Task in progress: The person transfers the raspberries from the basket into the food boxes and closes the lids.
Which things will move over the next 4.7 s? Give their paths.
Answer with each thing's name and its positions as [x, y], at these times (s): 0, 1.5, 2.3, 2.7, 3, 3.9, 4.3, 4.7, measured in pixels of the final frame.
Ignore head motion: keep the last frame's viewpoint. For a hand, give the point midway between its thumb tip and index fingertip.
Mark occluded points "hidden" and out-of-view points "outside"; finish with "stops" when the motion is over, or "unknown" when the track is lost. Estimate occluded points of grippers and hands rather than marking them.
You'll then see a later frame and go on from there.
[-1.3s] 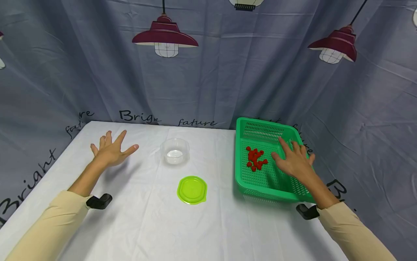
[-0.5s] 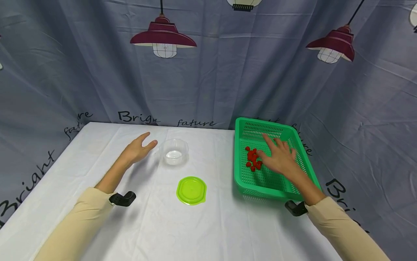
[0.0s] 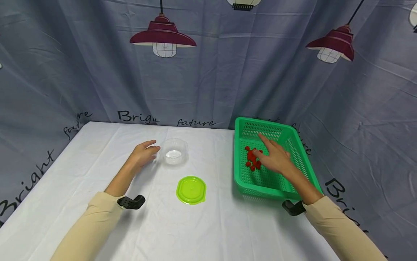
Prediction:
clear round plastic food box: [175, 152] [181, 153] [187, 155] [190, 155] [191, 156] [193, 157] [195, 158] [196, 159]
left hand: [162, 144] [172, 147] [179, 149] [181, 149] [183, 149] [185, 151] [187, 152] [188, 153]
right hand: [261, 142] [267, 137] [273, 144] [272, 149] [271, 153] [270, 156] stops

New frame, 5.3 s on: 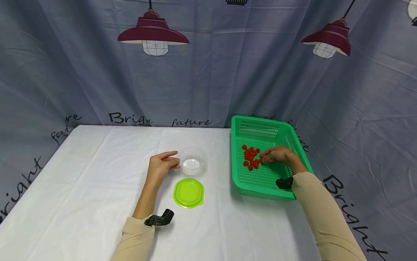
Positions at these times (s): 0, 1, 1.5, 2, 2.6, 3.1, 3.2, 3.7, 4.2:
red raspberry: [261, 161] [261, 161] [261, 159] [256, 151] [228, 138] [201, 151] [198, 154] [193, 162] [192, 164]
right hand: [266, 159] [267, 160] [268, 157] [263, 149] [234, 138] [207, 151] [204, 153] [199, 161] [198, 163]

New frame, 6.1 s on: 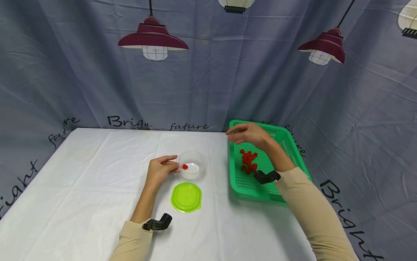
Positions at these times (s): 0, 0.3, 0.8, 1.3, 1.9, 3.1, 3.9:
red raspberry: [255, 166] [255, 166] [255, 166] [255, 166] [255, 166] [254, 164] [248, 146]
right hand: [233, 137] [249, 140] [260, 151] [261, 159] [260, 164] [260, 164] [255, 146]

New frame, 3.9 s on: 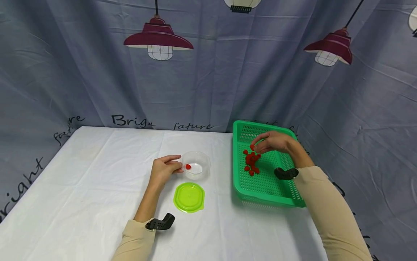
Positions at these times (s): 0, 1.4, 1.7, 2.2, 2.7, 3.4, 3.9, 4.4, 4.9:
red raspberry: [252, 147] [192, 164] [192, 166] [192, 168] [188, 169] stops
right hand: [259, 147] [198, 164] [198, 166] [198, 167] [198, 167] [202, 159] [222, 143] [246, 140] [258, 154]

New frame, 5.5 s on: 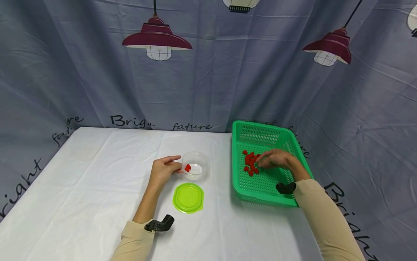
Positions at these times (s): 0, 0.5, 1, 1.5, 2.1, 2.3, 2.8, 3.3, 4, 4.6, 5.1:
red raspberry: [256, 171] [256, 171] [256, 171] [255, 170] [256, 169] [256, 168] [255, 165] [252, 151] [221, 142] [199, 159] [194, 165]
right hand: [263, 165] [262, 167] [262, 169] [261, 170] [262, 170] [262, 169] [262, 165] [258, 151] [227, 142] [205, 157] [200, 163]

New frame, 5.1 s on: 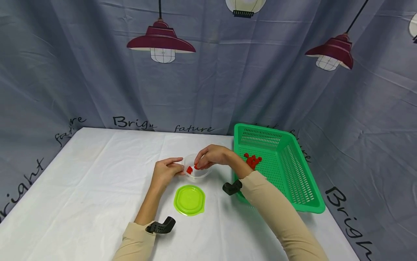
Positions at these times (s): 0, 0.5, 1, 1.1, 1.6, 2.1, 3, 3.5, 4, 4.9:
red raspberry: [196, 167] [197, 168] [194, 175] stops
right hand: [202, 165] [202, 166] [202, 166] [202, 166] [203, 162] [223, 149] [254, 158] [257, 164] [258, 169] [254, 171]

